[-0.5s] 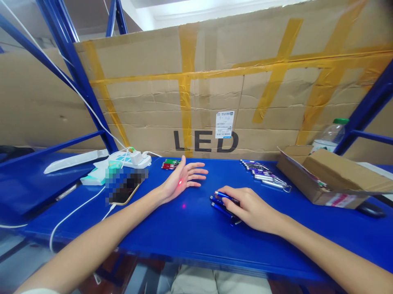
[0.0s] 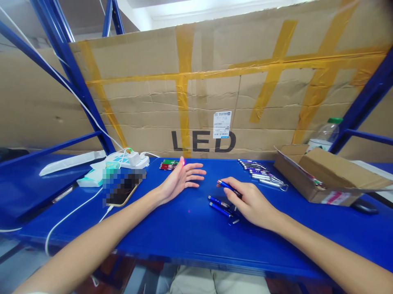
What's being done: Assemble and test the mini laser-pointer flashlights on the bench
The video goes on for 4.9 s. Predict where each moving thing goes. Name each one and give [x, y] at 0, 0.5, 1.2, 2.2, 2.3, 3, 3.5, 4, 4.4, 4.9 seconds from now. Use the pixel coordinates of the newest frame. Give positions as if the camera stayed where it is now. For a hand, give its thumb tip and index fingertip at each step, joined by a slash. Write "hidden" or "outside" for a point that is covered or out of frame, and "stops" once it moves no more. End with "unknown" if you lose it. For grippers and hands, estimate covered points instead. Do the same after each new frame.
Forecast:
blue mini laser-pointer flashlight: [228, 188] [224, 199] [230, 187] [230, 187] [230, 187] [227, 192] [228, 191] [223, 200] [226, 196] [224, 195]
right hand: [224, 187]/[218, 188] [220, 199]/[212, 201] [225, 187]/[220, 189] [226, 185]/[222, 189] [225, 187]/[220, 190] [222, 192]/[221, 199] [224, 190]/[223, 197] [219, 202]/[215, 207] [221, 196]/[219, 200] [219, 195]/[214, 199]

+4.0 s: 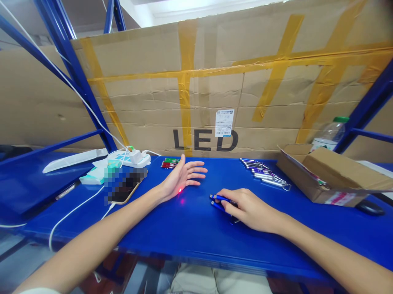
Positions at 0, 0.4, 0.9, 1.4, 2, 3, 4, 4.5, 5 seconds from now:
blue mini laser-pointer flashlight: [224, 199] [227, 195] [226, 194] [226, 194] [227, 193] [228, 190] [225, 199] [226, 193] [228, 190]
right hand: [220, 201]/[216, 206] [222, 195]/[220, 199] [221, 194]/[216, 197] [221, 193]/[218, 198] [221, 193]/[218, 197] [222, 190]/[219, 194] [220, 199]/[215, 203] [221, 193]/[217, 196] [222, 191]/[219, 196]

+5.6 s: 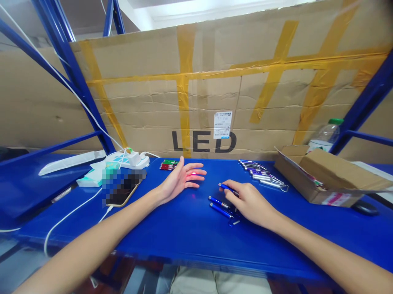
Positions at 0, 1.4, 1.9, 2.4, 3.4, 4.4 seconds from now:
blue mini laser-pointer flashlight: [228, 189] [225, 199] [226, 195] [224, 191] [221, 196] [222, 193]
right hand: [223, 188]/[220, 194] [220, 200]/[215, 204] [220, 194]/[219, 200] [219, 192]/[216, 196] [218, 198]/[209, 195] [220, 196]/[212, 193]

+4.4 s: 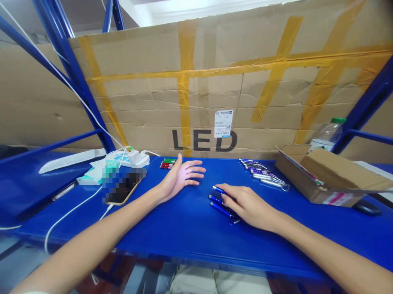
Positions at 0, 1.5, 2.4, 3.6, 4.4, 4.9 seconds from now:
blue mini laser-pointer flashlight: [220, 209] [220, 209] [220, 209] [220, 209] [221, 208] [223, 193]
right hand: [221, 195]/[212, 192] [221, 194]/[213, 191] [221, 196]/[212, 193] [222, 193]/[215, 187] [215, 208]/[218, 207] [221, 191]/[219, 191]

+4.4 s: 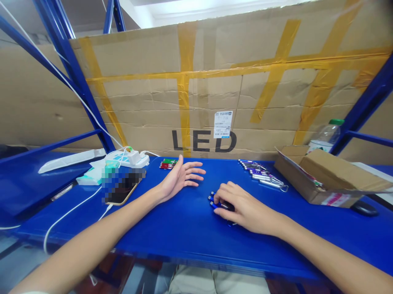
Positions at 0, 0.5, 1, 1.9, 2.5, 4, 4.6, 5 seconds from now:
blue mini laser-pointer flashlight: [220, 209] [222, 194] [225, 189] [224, 194] [227, 189] [226, 193] stops
right hand: [214, 209]/[217, 208] [220, 191]/[218, 191] [220, 190]/[218, 194] [219, 193]/[226, 204] [221, 190]/[225, 198] [221, 194]/[226, 203] stops

